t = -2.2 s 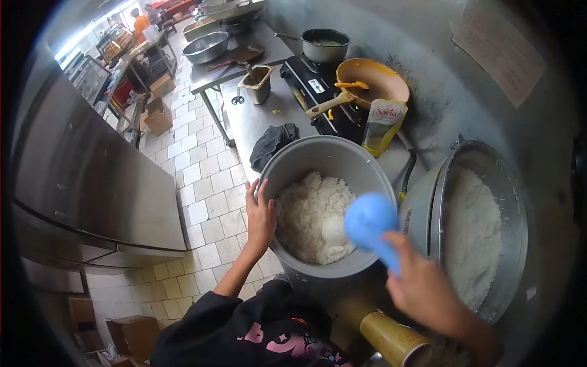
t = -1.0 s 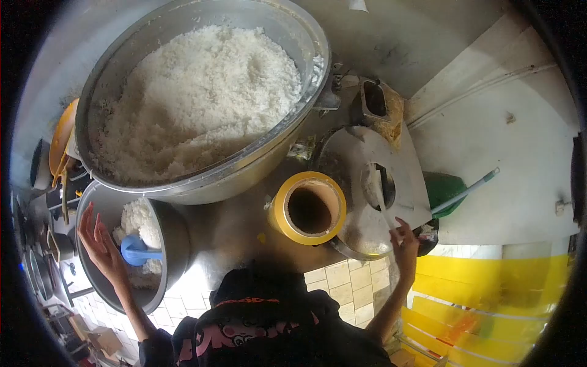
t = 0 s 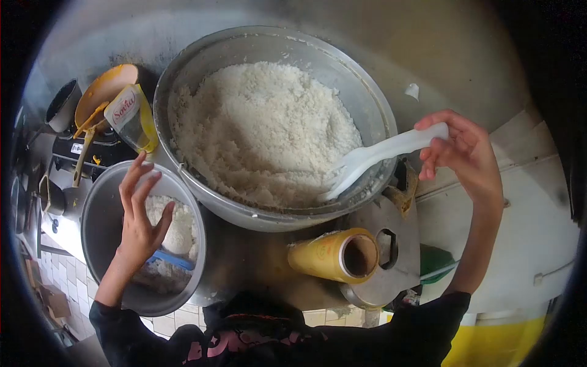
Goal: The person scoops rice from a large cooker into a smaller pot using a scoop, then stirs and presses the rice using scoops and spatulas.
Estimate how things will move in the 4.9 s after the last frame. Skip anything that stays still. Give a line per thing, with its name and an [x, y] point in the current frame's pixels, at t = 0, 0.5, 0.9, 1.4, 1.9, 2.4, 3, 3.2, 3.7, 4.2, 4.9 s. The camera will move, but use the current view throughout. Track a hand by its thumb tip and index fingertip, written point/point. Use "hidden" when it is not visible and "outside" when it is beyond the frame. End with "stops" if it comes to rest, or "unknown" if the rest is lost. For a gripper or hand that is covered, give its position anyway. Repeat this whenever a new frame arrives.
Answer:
white plastic forked rice paddle: [371, 156] [356, 109] [338, 117] [331, 137] [326, 178] [334, 189] [323, 177] [315, 144] [301, 67] [264, 119] [309, 92]
left hand: [163, 201]/[154, 172] [188, 196]/[139, 134] [168, 134]/[155, 92] [218, 139]/[240, 116] [416, 237]/[419, 208] [415, 267]/[416, 246] [371, 279]/[390, 251] [280, 279]/[294, 269] [202, 244]/[195, 226] [231, 225]/[185, 191] [232, 226]/[184, 193]
right hand: [431, 134]/[420, 130] [392, 46]/[393, 65] [358, 68]/[377, 93] [384, 104]/[387, 124] [375, 137]/[374, 168] [426, 170]/[391, 202] [362, 181]/[373, 200] [313, 97]/[331, 120] outside/[331, 5] [296, 96]/[320, 115] [335, 31]/[338, 46]

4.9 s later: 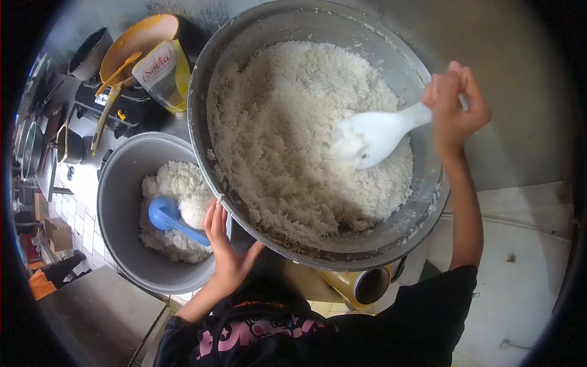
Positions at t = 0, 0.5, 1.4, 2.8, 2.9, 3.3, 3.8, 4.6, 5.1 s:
white plastic forked rice paddle: [390, 128] [326, 103] [332, 164] [391, 39] [402, 58] [380, 73] [372, 113] [411, 108] [413, 121]
left hand: [264, 239]/[218, 203] [262, 237]/[211, 195] [258, 233]/[217, 195] [241, 224]/[206, 169] [242, 224]/[206, 168] [242, 226]/[208, 173] [242, 223]/[205, 169] [239, 231]/[213, 190] [236, 228]/[213, 189]
right hand: [445, 67]/[442, 87] outside [384, 168]/[380, 152] [404, 41]/[420, 43] [417, 66]/[430, 69] [392, 82]/[403, 89] [387, 132]/[398, 133] [420, 112]/[429, 121] [419, 131]/[432, 139]

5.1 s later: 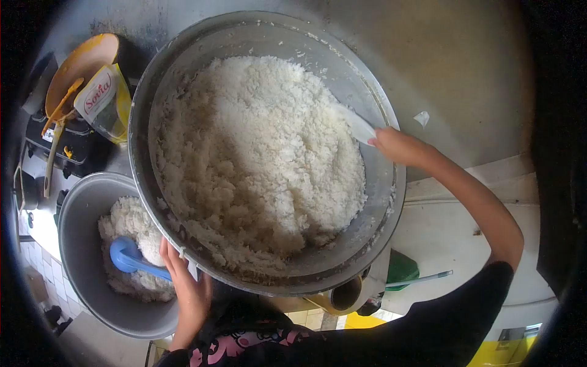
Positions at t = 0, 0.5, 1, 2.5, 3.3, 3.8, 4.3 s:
white plastic forked rice paddle: [361, 129] [380, 169] [371, 214] [357, 222] [395, 205] [361, 195] [365, 217]
left hand: [201, 265]/[170, 232] [204, 261]/[165, 230] [203, 267]/[163, 238] [203, 272]/[170, 243] [198, 265]/[164, 240] [213, 275]/[174, 254] [228, 283]/[176, 258]
right hand: [369, 139]/[382, 144] [400, 183]/[416, 170] [393, 223]/[399, 213] [364, 232]/[382, 244] [428, 229]/[428, 210] [381, 189]/[390, 180] [380, 218]/[398, 213]

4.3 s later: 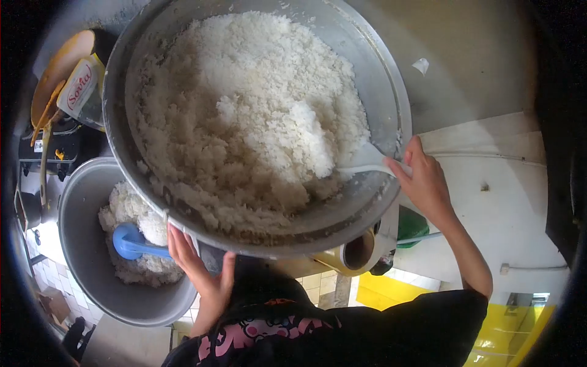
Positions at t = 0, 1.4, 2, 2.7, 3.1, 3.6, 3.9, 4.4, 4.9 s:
white plastic forked rice paddle: [372, 163] [377, 138] [371, 79] [322, 77] [296, 78] [325, 123] [391, 235] [396, 230] [411, 218]
left hand: [229, 250]/[170, 230] [403, 83]/[384, 107] outside [448, 118]/[430, 122] outside [485, 79]/[461, 27] [540, 260]/[546, 153] outside [167, 358]/[161, 349]
right hand: [389, 163]/[408, 158] [418, 232]/[416, 228] [404, 226]/[400, 224] [396, 222]/[393, 219] [399, 263]/[395, 261] [421, 184]/[445, 136] [507, 134]/[478, 138] [492, 212]/[471, 228] [507, 230]/[478, 239]

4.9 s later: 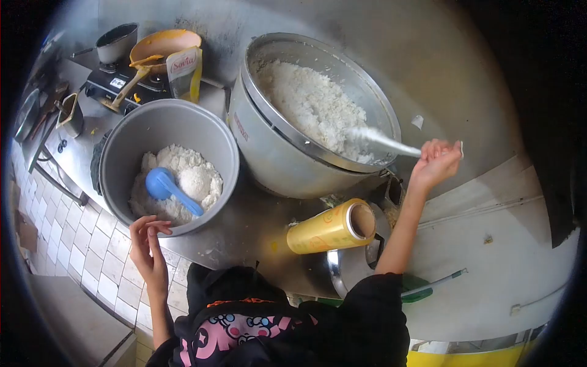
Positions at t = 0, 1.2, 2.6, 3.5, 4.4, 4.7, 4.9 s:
blue plastic rice scoop: [169, 188] [169, 188] [166, 187] [359, 67] [307, 148] [319, 140] [319, 110]
white plastic forked rice paddle: [390, 143] [428, 149] hidden hidden hidden hidden hidden
left hand: [151, 227]/[153, 218] [227, 295]/[226, 289] [106, 170]/[98, 155] [221, 171]/[224, 149] [275, 180]/[253, 135] [275, 169]/[254, 128] [254, 158]/[249, 131]
right hand: [461, 141]/[443, 154] [479, 166]/[470, 173] [173, 186]/[177, 180] [377, 80]/[383, 74] [333, 152]/[329, 152] [336, 144]/[335, 146] [345, 122]/[343, 122]

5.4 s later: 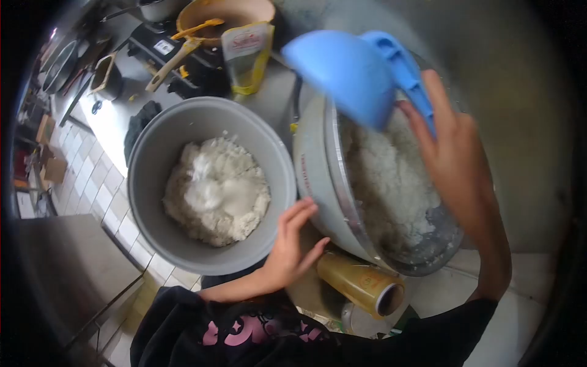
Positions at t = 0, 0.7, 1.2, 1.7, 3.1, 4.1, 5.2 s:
blue plastic rice scoop: [360, 75] [405, 152] [384, 199] [415, 152] [378, 115] [372, 170] [385, 75]
left hand: [324, 238]/[312, 205] [334, 232]/[319, 171] [336, 230]/[319, 171] [337, 237]/[309, 193] [331, 226]/[317, 164] [329, 226]/[317, 163] [326, 228]/[313, 170]
right hand: [410, 109]/[417, 95] [415, 163]/[417, 169] [395, 210]/[409, 221] [408, 184]/[399, 173] [393, 119]/[395, 120] [395, 180]/[397, 175] [428, 114]/[432, 111]

